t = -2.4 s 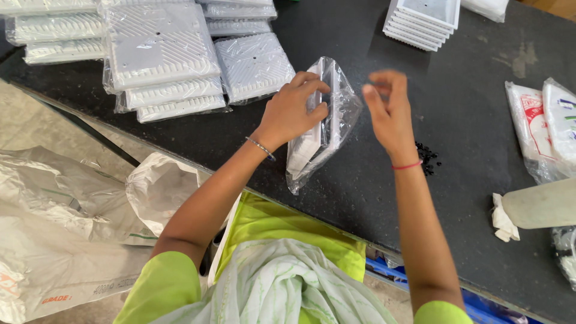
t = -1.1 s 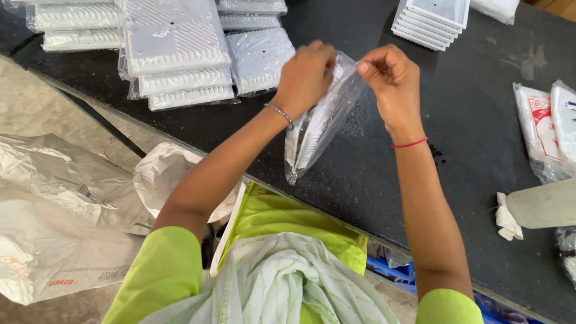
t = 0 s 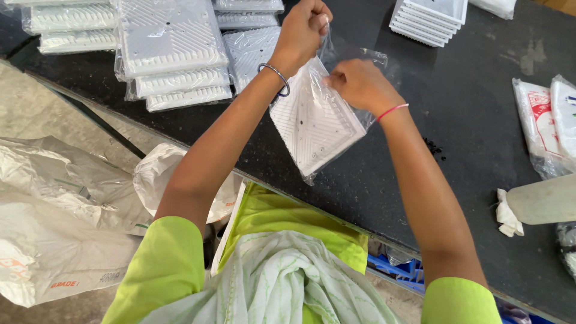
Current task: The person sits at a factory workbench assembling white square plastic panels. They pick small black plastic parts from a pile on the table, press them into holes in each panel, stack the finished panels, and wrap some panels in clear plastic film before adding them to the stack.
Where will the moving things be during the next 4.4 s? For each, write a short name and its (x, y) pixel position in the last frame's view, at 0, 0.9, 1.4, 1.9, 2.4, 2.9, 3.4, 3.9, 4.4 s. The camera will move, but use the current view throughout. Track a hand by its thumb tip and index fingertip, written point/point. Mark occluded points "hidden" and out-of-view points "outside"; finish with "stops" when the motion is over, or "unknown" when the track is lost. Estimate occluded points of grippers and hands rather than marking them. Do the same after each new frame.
white square ribbed plastic panel: (315, 119) (332, 139) (347, 144) (359, 144) (359, 148) (340, 143) (299, 128) (309, 128) (333, 141)
white square ribbed plastic panel: hidden hidden hidden hidden hidden hidden (259, 132) (280, 129) (280, 129)
clear plastic bag: (328, 108) (338, 136) (278, 130) (160, 150) (175, 172) hidden hidden hidden hidden
left hand: (325, 17)/(327, 20) (282, 93)/(281, 99) (265, 135)/(240, 96) (125, 159)/(130, 154) (199, 163)/(179, 162) (175, 164)/(174, 161) (236, 139)/(232, 129) (292, 150)/(275, 132) (306, 145)/(292, 124)
right hand: (327, 80)/(334, 79) (361, 127)/(360, 125) (376, 137)/(369, 137) (385, 139)/(378, 135) (384, 144)/(377, 140) (368, 137)/(360, 139) (325, 116)/(325, 121) (346, 144)/(343, 142) (364, 163)/(363, 161)

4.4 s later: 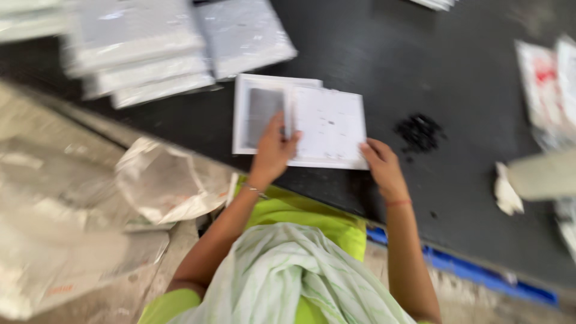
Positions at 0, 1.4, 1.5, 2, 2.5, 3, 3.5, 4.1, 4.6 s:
white square ribbed plastic panel: (329, 125) (360, 151) (359, 151) (356, 152) (357, 152) (356, 152) (355, 152) (399, 167) (465, 79)
small black plastic plug: hidden (367, 149) (362, 149) (362, 151) (362, 152) hidden hidden (397, 183) hidden
left hand: (301, 133)/(285, 110) (327, 165)/(313, 133) (327, 165)/(313, 132) (325, 169)/(316, 137) (325, 171)/(317, 141) (324, 172)/(316, 142) (323, 172)/(313, 139) (343, 192)/(349, 156) (325, 183)/(324, 162)
right hand: (363, 146)/(361, 143) (372, 154)/(372, 145) (367, 154)/(366, 145) (364, 155)/(363, 148) (366, 150)/(371, 127) (361, 158)/(358, 111) (360, 158)/(359, 113) (436, 150)/(417, 126) (516, 97)/(513, 84)

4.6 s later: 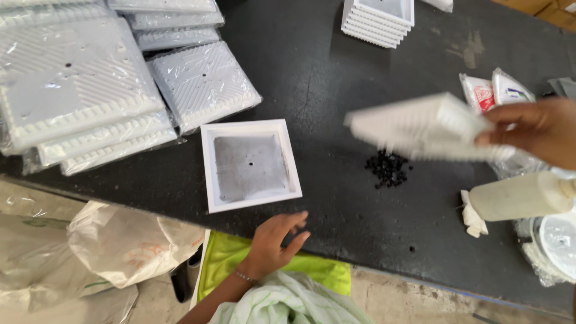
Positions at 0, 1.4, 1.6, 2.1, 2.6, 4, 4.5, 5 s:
white square ribbed plastic panel: (428, 129) outside outside (390, 2) stops
white square ribbed plastic panel: (251, 164) (251, 164) (251, 164) (251, 164) (251, 164) (253, 164) (259, 168) (282, 173)
left hand: (305, 234)/(303, 213) (295, 185)/(289, 188) (296, 199)/(290, 203) (309, 218)/(298, 225) (271, 206)/(268, 201) (200, 175)/(216, 166) (211, 180)/(222, 176) (250, 192)/(262, 191)
right hand: (472, 141)/(467, 128) (383, 12)/outside (371, 10)/outside (346, 254)/(357, 238) (370, 211)/(356, 233) (314, 224)/(310, 212) (315, 223)/(310, 212) outside/(424, 311)

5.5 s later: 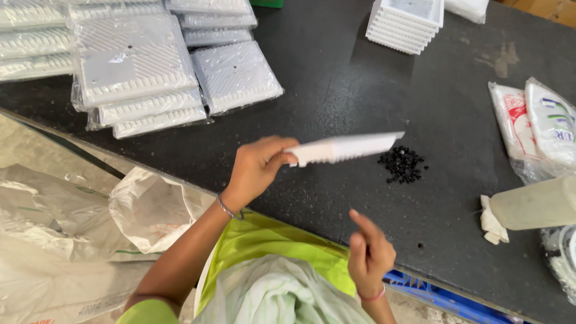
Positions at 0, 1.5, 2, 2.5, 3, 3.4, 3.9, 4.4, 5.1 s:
white square ribbed plastic panel: (342, 148) (297, 176) (304, 176) stops
small black plastic plug: hidden (387, 182) (375, 173) (306, 171) (305, 171) (304, 171) (307, 174) (304, 171) (300, 166)
left hand: (290, 158)/(293, 148) (261, 163)/(264, 155) (269, 166)/(268, 157) (270, 165)/(270, 155) (271, 165)/(269, 155) (269, 164)/(269, 155) stops
right hand: (357, 234)/(359, 216) (389, 185)/(393, 180) (374, 176)/(378, 170) (307, 175)/(307, 168) (305, 175)/(305, 169) (313, 161)/(315, 139) (311, 177)/(298, 132) (310, 178)/(299, 135) (307, 216)/(310, 213)

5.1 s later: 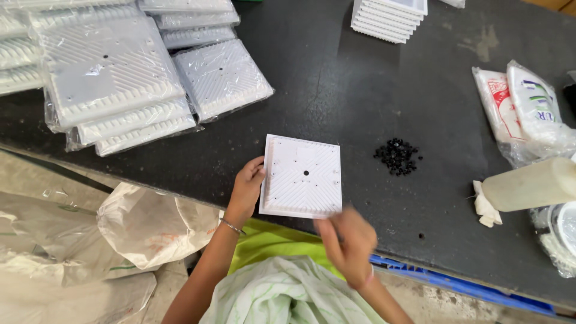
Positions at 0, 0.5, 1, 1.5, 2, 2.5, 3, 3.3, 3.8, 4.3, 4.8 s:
white square ribbed plastic panel: (303, 176) (309, 176) (343, 202) (340, 216) (390, 47) outside outside stops
pack of white panels in clear plastic: (223, 78) (223, 78) (223, 78) (223, 78) (223, 78) (223, 78) (223, 78) (223, 78) (223, 78) (230, 79) (310, 132)
small black plastic plug: (306, 173) (315, 178) (334, 214) (363, 102) (381, 27) outside outside hidden hidden hidden hidden
left hand: (264, 169)/(268, 159) (270, 169)/(274, 158) (286, 183)/(294, 175) (291, 171)/(303, 167) (284, 178)/(266, 154) (281, 186)/(269, 174) (282, 194)/(274, 184) (285, 178)/(278, 165) (284, 177)/(282, 169) (281, 182)/(279, 176) (266, 172)/(262, 162)
right hand: (318, 223)/(320, 219) (361, 227)/(362, 225) (350, 236)/(363, 200) (356, 241)/(360, 233) (419, 84)/(408, 83) outside (403, 1)/outside outside (255, 84)/(260, 79) (270, 87)/(267, 90) (357, 157)/(354, 155)

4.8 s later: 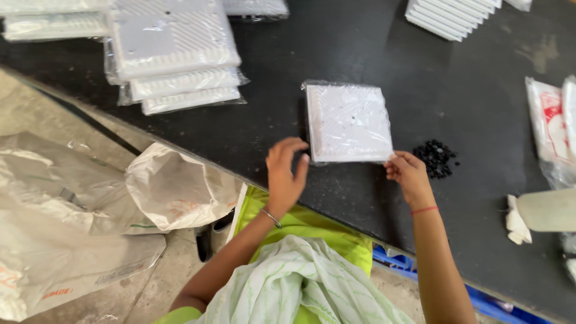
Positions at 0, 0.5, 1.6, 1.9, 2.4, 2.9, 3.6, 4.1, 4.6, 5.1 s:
pack of white panels in clear plastic: (348, 122) (361, 137) (322, 114) (320, 116) (315, 115) (319, 107) (342, 121) (341, 147) (337, 153) (334, 152)
left hand: (305, 157)/(304, 146) (338, 155)/(337, 135) (327, 95)/(330, 74) (324, 93)/(323, 85) (311, 90)/(307, 84) (283, 74)/(281, 71) (355, 74)/(354, 71) (419, 126)/(413, 125) (424, 164)/(420, 161) (314, 110)/(304, 115)
right hand: (393, 155)/(389, 153) (405, 152)/(391, 157) (341, 96)/(339, 78) (336, 93)/(337, 87) (328, 89)/(334, 84) (366, 94)/(370, 92) (390, 102)/(401, 86) (389, 153)/(406, 122) (390, 180)/(392, 174) (376, 171)/(370, 168)

